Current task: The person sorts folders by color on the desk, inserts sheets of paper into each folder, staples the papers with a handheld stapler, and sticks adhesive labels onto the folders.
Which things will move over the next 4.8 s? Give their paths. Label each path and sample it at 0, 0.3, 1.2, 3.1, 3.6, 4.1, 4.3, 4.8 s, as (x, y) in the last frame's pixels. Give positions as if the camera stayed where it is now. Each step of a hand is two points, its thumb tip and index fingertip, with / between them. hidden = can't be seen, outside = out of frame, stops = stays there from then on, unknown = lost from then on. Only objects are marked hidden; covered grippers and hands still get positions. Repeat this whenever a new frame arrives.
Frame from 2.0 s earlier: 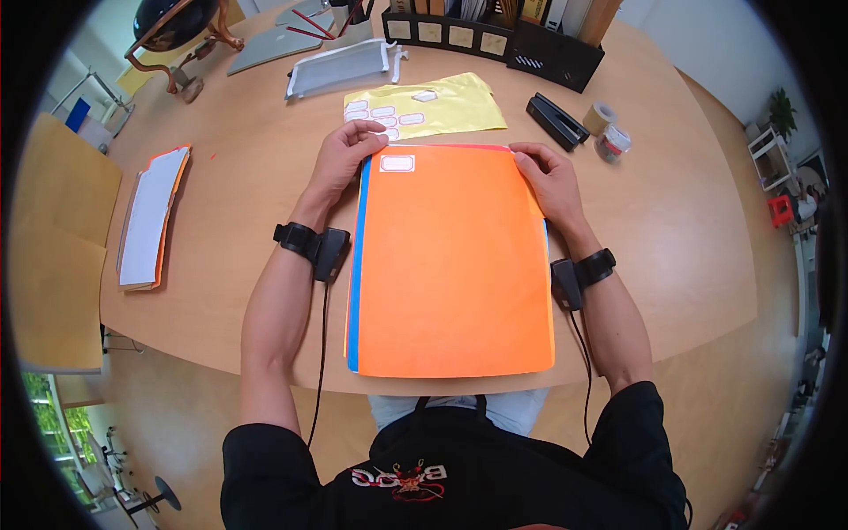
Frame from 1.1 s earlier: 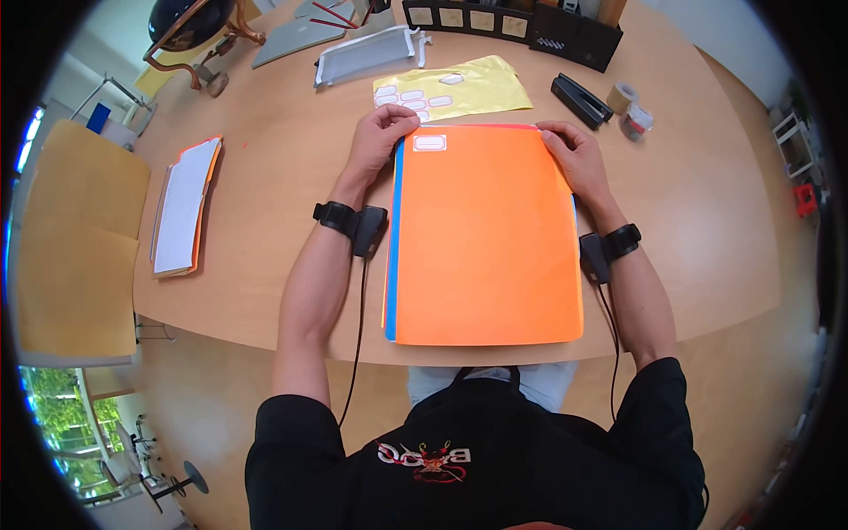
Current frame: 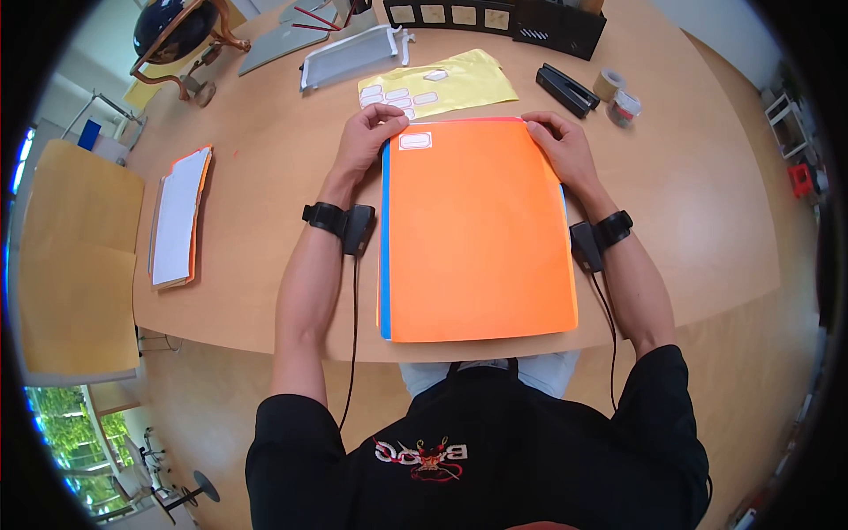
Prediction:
orange labeled folder with top tab: (480, 224) (480, 227) (475, 224) (472, 226) (473, 225) (470, 224) (469, 220) (459, 212)
left hand: (405, 119)/(403, 116) (408, 123)/(405, 118) (409, 130)/(405, 128) (404, 125)/(404, 123) (402, 127)/(407, 124) (406, 131)/(405, 123) (403, 126)/(404, 120) (395, 103)/(395, 100)

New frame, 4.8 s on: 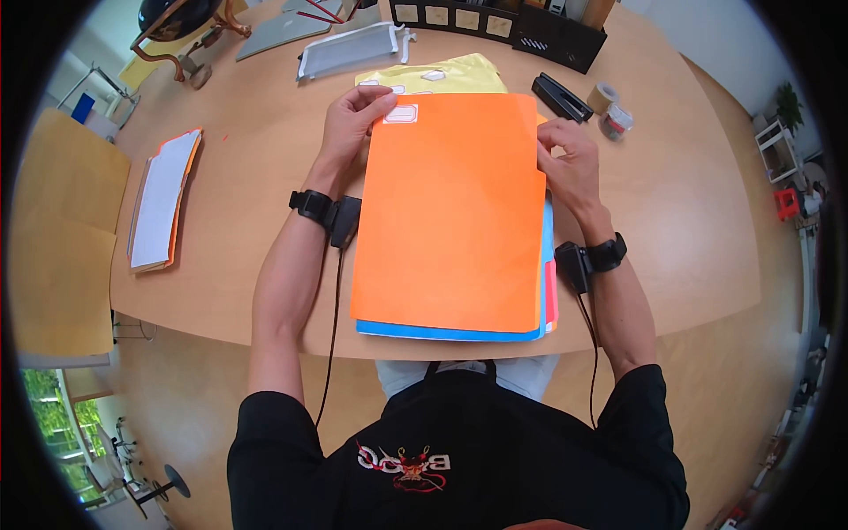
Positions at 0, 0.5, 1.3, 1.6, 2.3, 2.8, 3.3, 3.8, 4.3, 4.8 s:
orange labeled folder with top tab: (450, 208) (452, 212) (358, 200) (298, 225) (303, 236) (303, 236) (303, 236) (303, 236) (303, 236) hidden
white paper sheet: hidden hidden (589, 211) (616, 229) (617, 238) stops
blue folder with middle tab: hidden hidden (465, 237) (465, 237) (465, 237) (462, 238) (449, 207) (460, 213) (443, 197) (299, 223)
white paper sheet: hidden hidden hidden hidden hidden hidden hidden (549, 209) (567, 207) (624, 225)
left hand: (392, 97)/(392, 94) (404, 97)/(399, 96) (290, 121)/(288, 121) (264, 159)/(262, 154) (384, 158)/(368, 155) (394, 168)/(378, 162) (370, 132)/(373, 132) (382, 138)/(387, 139) (348, 129)/(359, 134) (239, 178)/(245, 179)
right hand: (533, 141)/(537, 127) (530, 149)/(514, 158) (622, 172)/(619, 175) (641, 195)/(643, 196) (557, 170)/(548, 157) (547, 174)/(540, 164) (544, 170)/(538, 159) (551, 157)/(532, 166) (580, 160)/(566, 166) (657, 206)/(654, 208)

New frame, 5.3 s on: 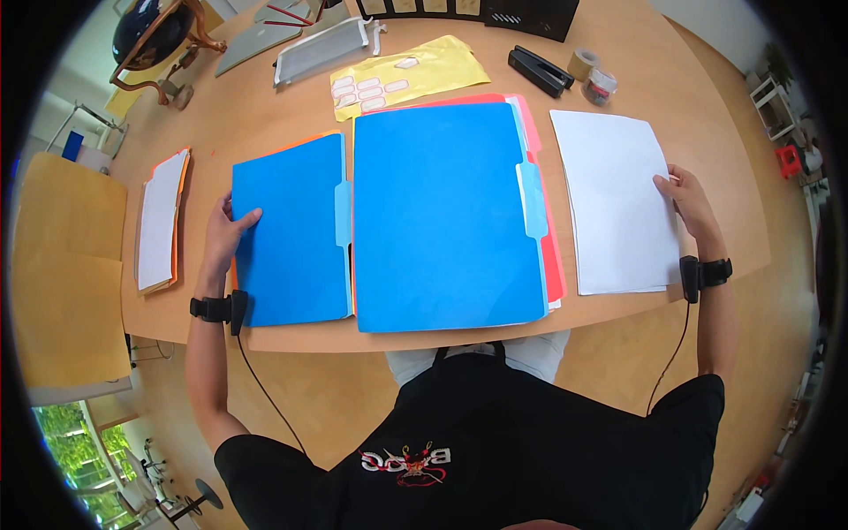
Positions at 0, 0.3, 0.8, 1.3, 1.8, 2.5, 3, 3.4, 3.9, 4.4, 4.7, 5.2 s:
blue folder with middle tab: (447, 216) (447, 216) (448, 214) (440, 211) (367, 180) (286, 236) (286, 236) (286, 236) hidden hidden hidden hidden
white paper sheet: hidden hidden hidden (529, 202) (547, 174) (615, 203) (615, 203) (615, 203) hidden hidden hidden hidden
red folder with top tab: hidden hidden hidden (549, 265) (549, 265) (549, 265) (467, 209) (455, 210) (299, 203) (285, 232) stops
white paper sheet: hidden hidden hidden hidden hidden hidden hidden (554, 226) (611, 187) (616, 203) stops
left hand: (261, 211)/(242, 190) (252, 186)/(230, 168) (381, 166)/(358, 162) (367, 167)/(362, 160) (269, 153)/(277, 155) (226, 203)/(228, 201) (377, 172)/(376, 168) (377, 162)/(386, 168) (227, 179)/(241, 174) (228, 198)/(227, 193) (333, 179)/(348, 166) (375, 168)/(370, 153)
right hand: (655, 177)/(653, 174) (668, 165)/(676, 154) (540, 181)/(533, 172) (518, 194)/(521, 189) (615, 159)/(609, 160) (666, 180)/(663, 182) (545, 148)/(542, 142) (531, 168)/(530, 168) (658, 149)/(648, 151) (664, 150)/(665, 147) (567, 170)/(556, 160) (544, 193)/(539, 167)

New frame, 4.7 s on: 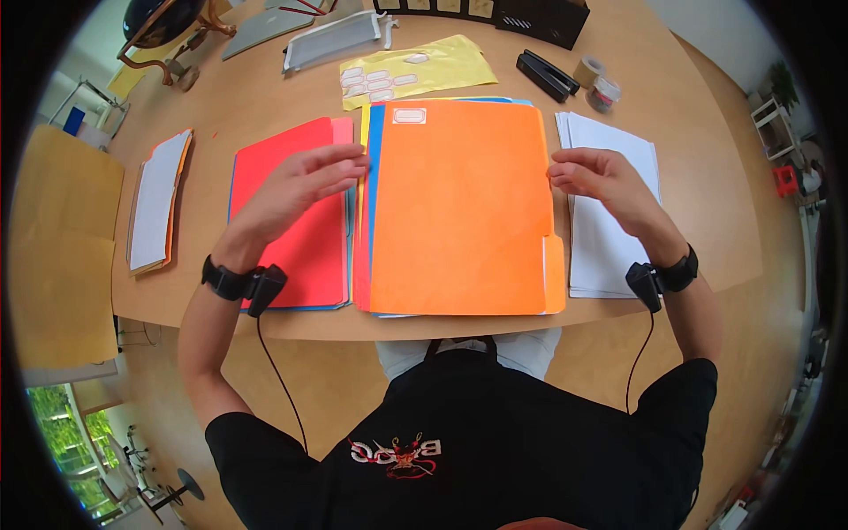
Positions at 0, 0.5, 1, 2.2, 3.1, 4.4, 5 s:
orange labeled folder with bottom tab: (462, 204) (463, 202) (472, 187) (285, 198) (292, 215) (292, 215) hidden
blue folder with top tab: hidden (376, 173) (376, 173) (376, 173) (456, 200) (439, 187) (287, 217)
white paper sheet: hidden hidden hidden hidden hidden (544, 198) (619, 200)
left hand: (343, 162)/(356, 152) (385, 154)/(379, 141) (391, 165)/(404, 150) (224, 187)/(224, 173) (370, 160)/(368, 153) (357, 143)/(364, 146) (223, 197)/(233, 199)
right hand: (569, 169)/(558, 160) (546, 190)/(542, 165) (572, 154)/(564, 142) (661, 166)/(654, 167) (537, 151)/(537, 140) (531, 160)/(536, 160) (667, 181)/(663, 185)

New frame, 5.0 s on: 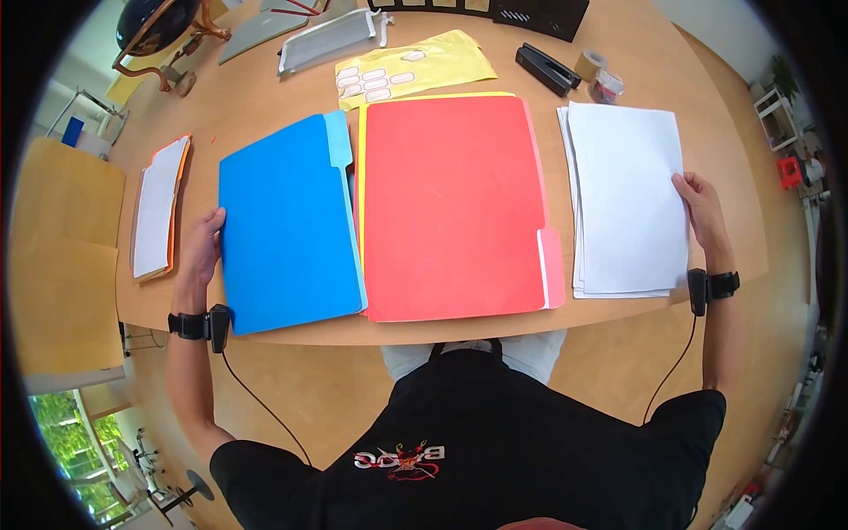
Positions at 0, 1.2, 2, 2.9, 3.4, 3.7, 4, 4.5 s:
blue folder with top tab: (288, 223) (279, 137) stops
red folder with bottom tab: (457, 205) (444, 197) (459, 185) (272, 225) (274, 223) (274, 223) (268, 231) (268, 231)
white paper sheet: (542, 266) (537, 279) hidden (625, 204) stops
left hand: (222, 205)/(233, 206) (372, 146)/(388, 140) (353, 142)/(376, 134) (223, 201)/(217, 192) (351, 210)/(306, 164) (343, 211)/(319, 165) (370, 191)/(363, 161) (386, 179)/(381, 168)
right hand: (675, 178)/(671, 182) (546, 177)/(534, 166) (549, 173)/(537, 167) (670, 197)/(670, 194) (560, 197)/(565, 169) (548, 196)/(546, 173) (548, 196)/(544, 174) (544, 194)/(554, 156)

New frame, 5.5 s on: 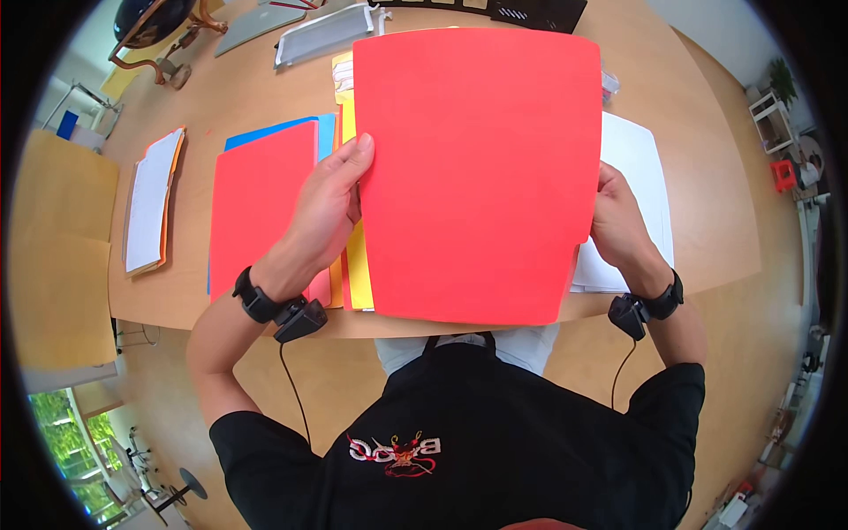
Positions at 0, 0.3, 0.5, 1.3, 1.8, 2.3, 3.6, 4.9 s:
red folder with bottom tab: (477, 172) (395, 154) (274, 172) (266, 213) (266, 213) (266, 213) (266, 213) hidden
white paper sheet: hidden (558, 144) (637, 163) (608, 191) (608, 191) (608, 191) hidden hidden
yellow folder: (359, 262) (359, 262) (359, 262) (359, 262) (433, 186) (446, 175) (275, 218) (275, 218)
white paper sheet: hidden hidden (457, 304) (457, 304) (463, 302) (478, 307) (618, 198) hidden
red labeled folder with middle tab: hidden hidden hidden (341, 231) (341, 231) (341, 231) (341, 231) (265, 189)
left hand: (366, 137)/(395, 138) (284, 145)/(310, 137) (197, 162)/(217, 150) (344, 169)/(339, 155) (360, 144)/(370, 135) (368, 149)/(377, 141) (334, 169)/(331, 153) (201, 192)/(195, 171)
right hand: (558, 183)/(545, 172) (627, 154)/(610, 150) (687, 167)/(675, 167) (551, 170)/(540, 152) (531, 178)/(523, 159) (530, 172)/(515, 172) (552, 182)/(541, 167) (675, 168)/(668, 169)

